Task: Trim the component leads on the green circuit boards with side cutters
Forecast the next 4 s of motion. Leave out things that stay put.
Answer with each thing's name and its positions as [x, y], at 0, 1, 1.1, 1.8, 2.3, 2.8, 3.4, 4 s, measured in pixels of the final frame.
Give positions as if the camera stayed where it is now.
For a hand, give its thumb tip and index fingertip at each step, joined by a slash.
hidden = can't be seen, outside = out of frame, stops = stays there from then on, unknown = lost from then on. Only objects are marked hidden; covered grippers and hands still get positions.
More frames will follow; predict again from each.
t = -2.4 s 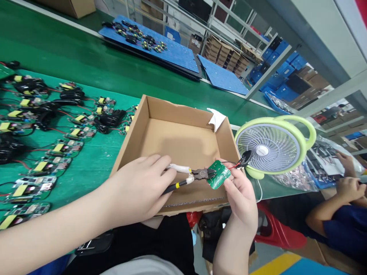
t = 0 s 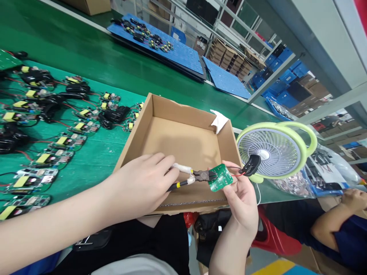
left hand: [164, 180]/[168, 181] [175, 181]/[180, 174] [174, 182]/[186, 165] [174, 183]/[187, 169] [176, 180]/[185, 164] [174, 184]/[181, 168] [179, 184]/[178, 172] [167, 181]/[170, 183]
right hand: [225, 183]/[224, 164] [225, 181]/[226, 163] [225, 181]/[226, 163] [223, 181]/[228, 162] [223, 182]/[227, 162] [223, 185]/[226, 165] [220, 191]/[228, 170] [218, 195]/[227, 172]

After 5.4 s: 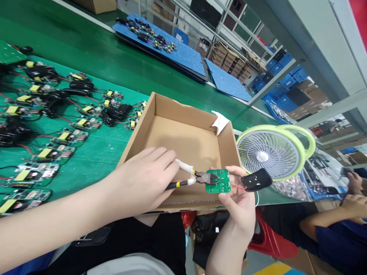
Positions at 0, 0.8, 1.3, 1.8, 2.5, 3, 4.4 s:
side cutters with taped black and yellow handles: [192, 178] [191, 179] [190, 179] [191, 179] [190, 178] [191, 177] [190, 166]
green circuit board with wired black plug: [218, 181] [218, 182] [220, 180] [221, 181] [221, 180] [219, 181] [213, 174]
left hand: [167, 180]/[170, 176] [166, 178]/[166, 180] [167, 178]/[169, 176] [165, 177]/[167, 179] [170, 174]/[167, 180] [167, 176]/[170, 175] [171, 171]/[174, 165]
right hand: [219, 192]/[230, 171] [220, 193]/[227, 170] [222, 191]/[230, 170] [222, 191]/[231, 170] [222, 190]/[231, 170] [220, 192]/[228, 171] [215, 181]/[218, 162]

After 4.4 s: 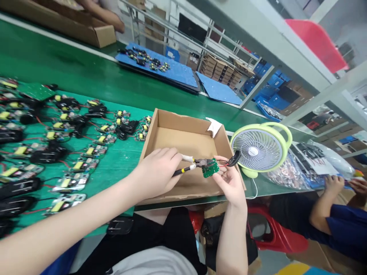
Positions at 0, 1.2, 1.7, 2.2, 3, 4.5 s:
left hand: [177, 170]/[178, 165] [179, 171]/[176, 170] [176, 171]/[177, 169] [172, 173]/[176, 173] stops
right hand: [213, 173]/[214, 159] [219, 169]/[208, 161] [218, 168]/[209, 160] [217, 168]/[208, 160] [221, 167]/[211, 161] [214, 170]/[210, 158]

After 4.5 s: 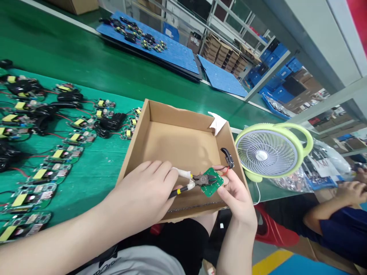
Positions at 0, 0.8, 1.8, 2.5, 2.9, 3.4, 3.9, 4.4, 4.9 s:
green circuit board with wired black plug: [212, 182] [213, 183] [211, 183] [211, 180] [210, 180] [210, 181] [211, 179] [216, 188] [212, 178]
left hand: [166, 188]/[171, 185] [167, 184]/[170, 187] [157, 183]/[166, 190] [166, 186]/[170, 187] [165, 186]/[170, 190] [163, 189]/[169, 192] [164, 184]/[168, 192] stops
right hand: [218, 185]/[213, 168] [219, 188]/[214, 169] [217, 189]/[214, 170] [216, 183]/[213, 167] [216, 185]/[214, 168] [216, 184]/[213, 168] [216, 181]/[213, 168] [218, 183]/[215, 172] [226, 170]/[213, 164]

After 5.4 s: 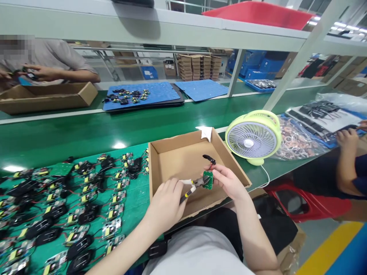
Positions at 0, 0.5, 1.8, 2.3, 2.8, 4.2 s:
left hand: [180, 194]/[185, 191] [181, 196]/[184, 191] [182, 193]/[184, 191] [183, 192]/[184, 193] [179, 195]/[183, 197] [179, 194]/[182, 198]
right hand: [211, 169]/[205, 169] [209, 170]/[203, 171] [209, 171]/[206, 172] [211, 173]/[209, 167] stops

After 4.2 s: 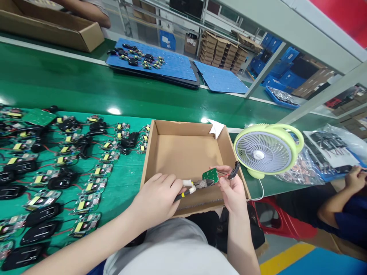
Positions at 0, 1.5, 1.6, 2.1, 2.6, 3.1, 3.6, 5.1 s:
right hand: [220, 177]/[217, 169] [214, 185]/[221, 174] [214, 185]/[220, 174] [212, 185]/[221, 173] [214, 182]/[222, 172] [214, 183]/[221, 173] [215, 182]/[221, 172] [208, 188]/[219, 174]

